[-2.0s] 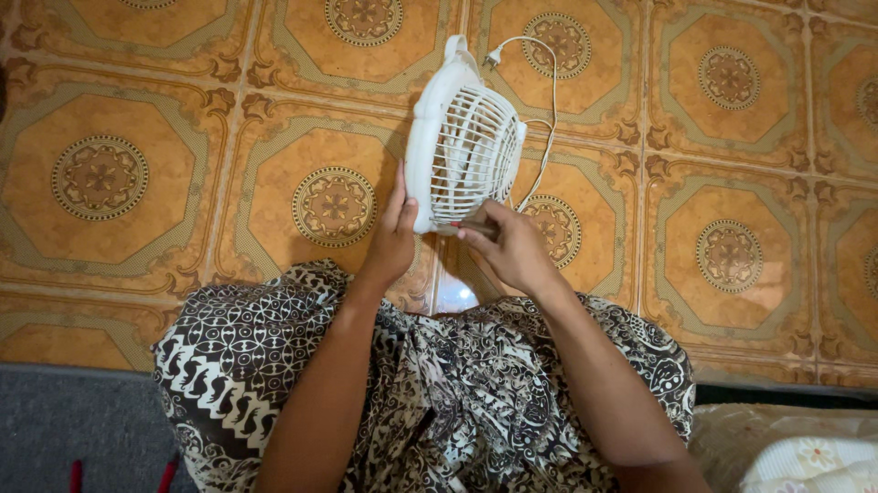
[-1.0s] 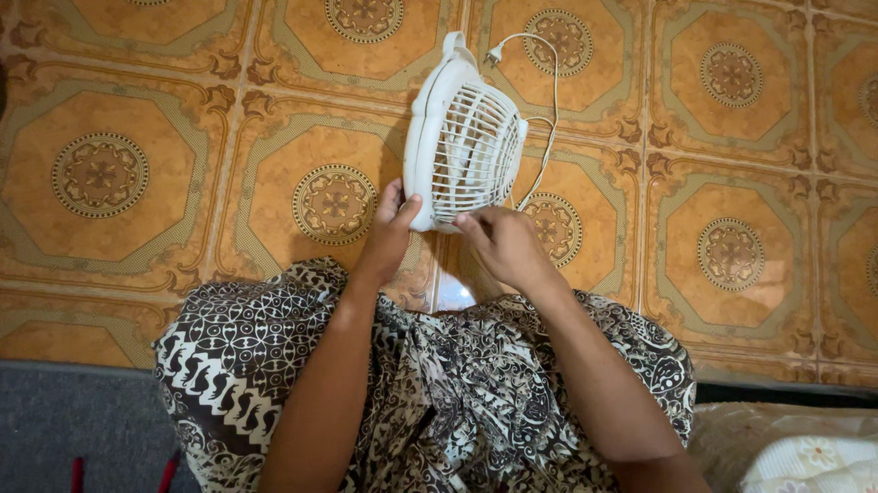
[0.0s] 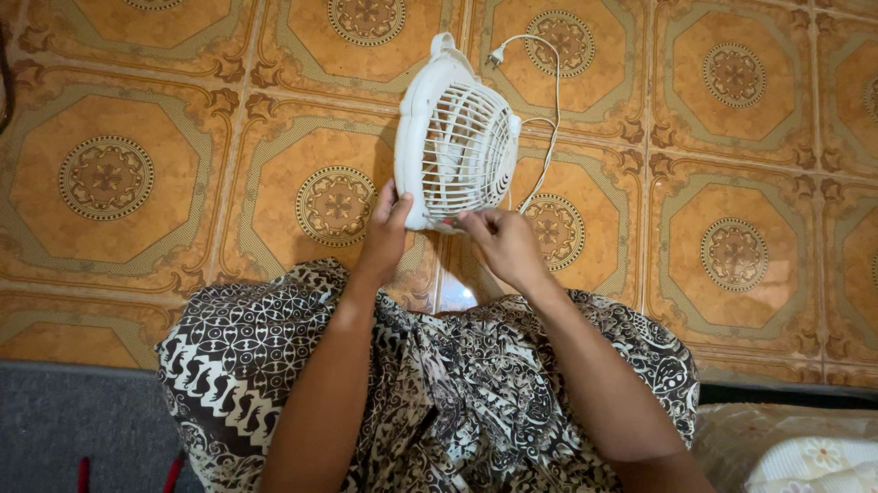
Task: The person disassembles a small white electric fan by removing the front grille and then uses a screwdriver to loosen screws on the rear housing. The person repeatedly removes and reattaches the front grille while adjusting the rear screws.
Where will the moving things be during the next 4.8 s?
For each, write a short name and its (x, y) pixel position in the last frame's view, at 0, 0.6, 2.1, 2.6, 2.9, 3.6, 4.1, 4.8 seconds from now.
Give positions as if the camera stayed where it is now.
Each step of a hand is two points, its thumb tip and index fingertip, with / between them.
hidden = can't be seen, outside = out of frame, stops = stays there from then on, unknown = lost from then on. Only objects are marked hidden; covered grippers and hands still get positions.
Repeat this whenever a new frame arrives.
small white electric fan: (453, 140) (450, 141) (449, 141) (447, 137) (443, 138) (443, 136) (471, 136) (474, 136)
small screwdriver with red collar: (458, 220) (464, 224) (457, 220) (454, 221) (457, 220) (459, 220) (474, 219) (482, 223)
left hand: (408, 195)/(405, 174) (412, 197)/(404, 178) (414, 201)/(406, 177) (412, 198)/(397, 173) (412, 198)/(398, 175) (418, 203)/(408, 184) (436, 203)/(416, 176) (439, 202)/(430, 179)
right hand: (466, 221)/(471, 241) (455, 236)/(469, 237) (461, 223)/(467, 233) (459, 227)/(466, 231) (444, 227)/(460, 226) (465, 209)/(473, 242) (483, 212)/(492, 236) (474, 229)/(483, 223)

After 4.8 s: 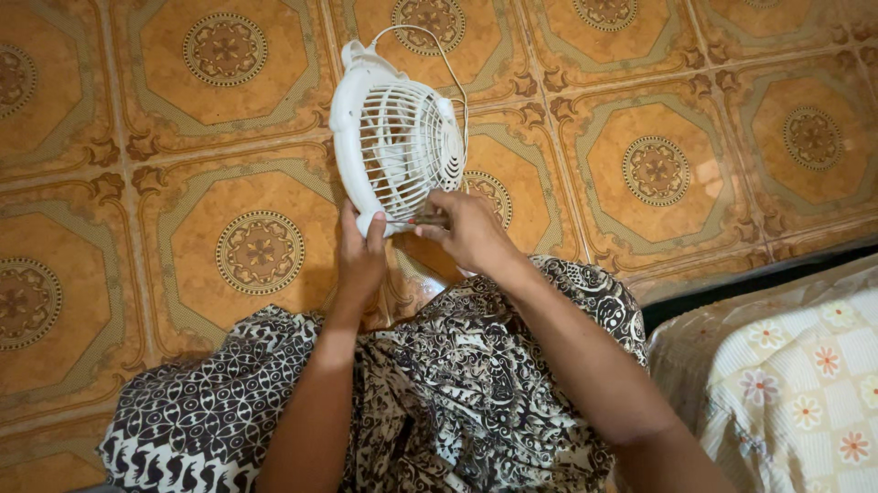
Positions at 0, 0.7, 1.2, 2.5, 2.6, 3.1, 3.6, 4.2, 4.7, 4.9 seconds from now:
left hand: (380, 213)/(366, 193) (361, 210)/(364, 188) (357, 209)/(353, 191) (367, 203)/(355, 174) (364, 210)/(351, 184) (361, 206)/(351, 179) (363, 207)/(349, 183) (362, 205)/(350, 181) (367, 207)/(346, 180) (348, 208)/(332, 187)
right hand: (418, 229)/(426, 220) (433, 214)/(437, 221) (423, 206)/(432, 220) (423, 213)/(431, 223) (419, 221)/(435, 224) (420, 219)/(434, 227) (429, 206)/(436, 221) (421, 216)/(424, 227) (408, 233)/(405, 220) (410, 221)/(406, 210)

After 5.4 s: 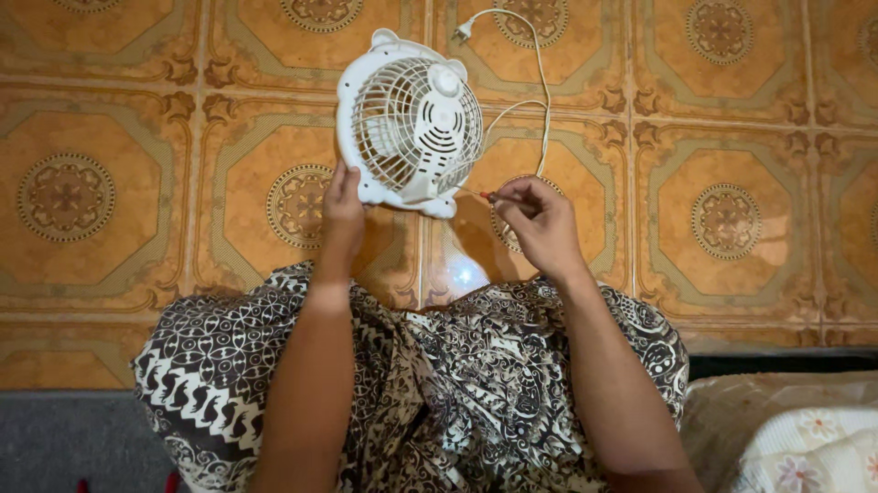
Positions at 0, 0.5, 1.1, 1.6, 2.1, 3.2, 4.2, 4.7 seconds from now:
small white electric fan: (409, 126) (408, 132) (407, 136) (411, 138) (413, 134) (407, 133) (374, 124) (382, 117)
small screwdriver with red collar: (494, 196) (485, 195) (488, 202) (481, 206) (470, 205) (464, 203) (486, 197) (460, 191)
left hand: (356, 169)/(357, 151) (350, 179)/(336, 168) (421, 211)/(424, 208) (426, 211)/(429, 208) (434, 213)/(412, 203) (415, 209)/(375, 186) (382, 201)/(333, 177) (387, 198)/(335, 161)
right hand: (502, 206)/(501, 195) (489, 202)/(491, 195) (485, 204)/(488, 202) (479, 210)/(487, 201) (469, 212)/(472, 200) (453, 210)/(453, 211) (495, 205)/(497, 197) (476, 171)/(486, 140)

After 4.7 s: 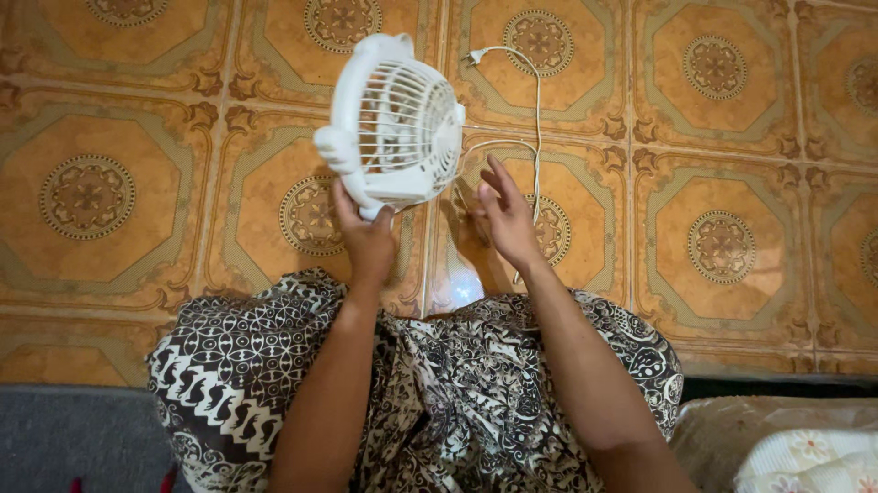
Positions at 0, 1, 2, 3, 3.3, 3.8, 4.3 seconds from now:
small white electric fan: (392, 129) (442, 156) (461, 174) (449, 163) (408, 164) (390, 160) (400, 154)
left hand: (393, 208)/(344, 170) (412, 231)/(416, 190) (446, 150)/(414, 96) (400, 179)/(384, 160) (354, 193)/(344, 177) (335, 187)/(316, 176) (357, 183)/(340, 171)
right hand: (483, 185)/(493, 155) (496, 188)/(489, 182) (484, 153)/(531, 104) (495, 194)/(511, 167) (454, 204)/(483, 159) (485, 187)/(481, 174) (478, 195)/(472, 189)

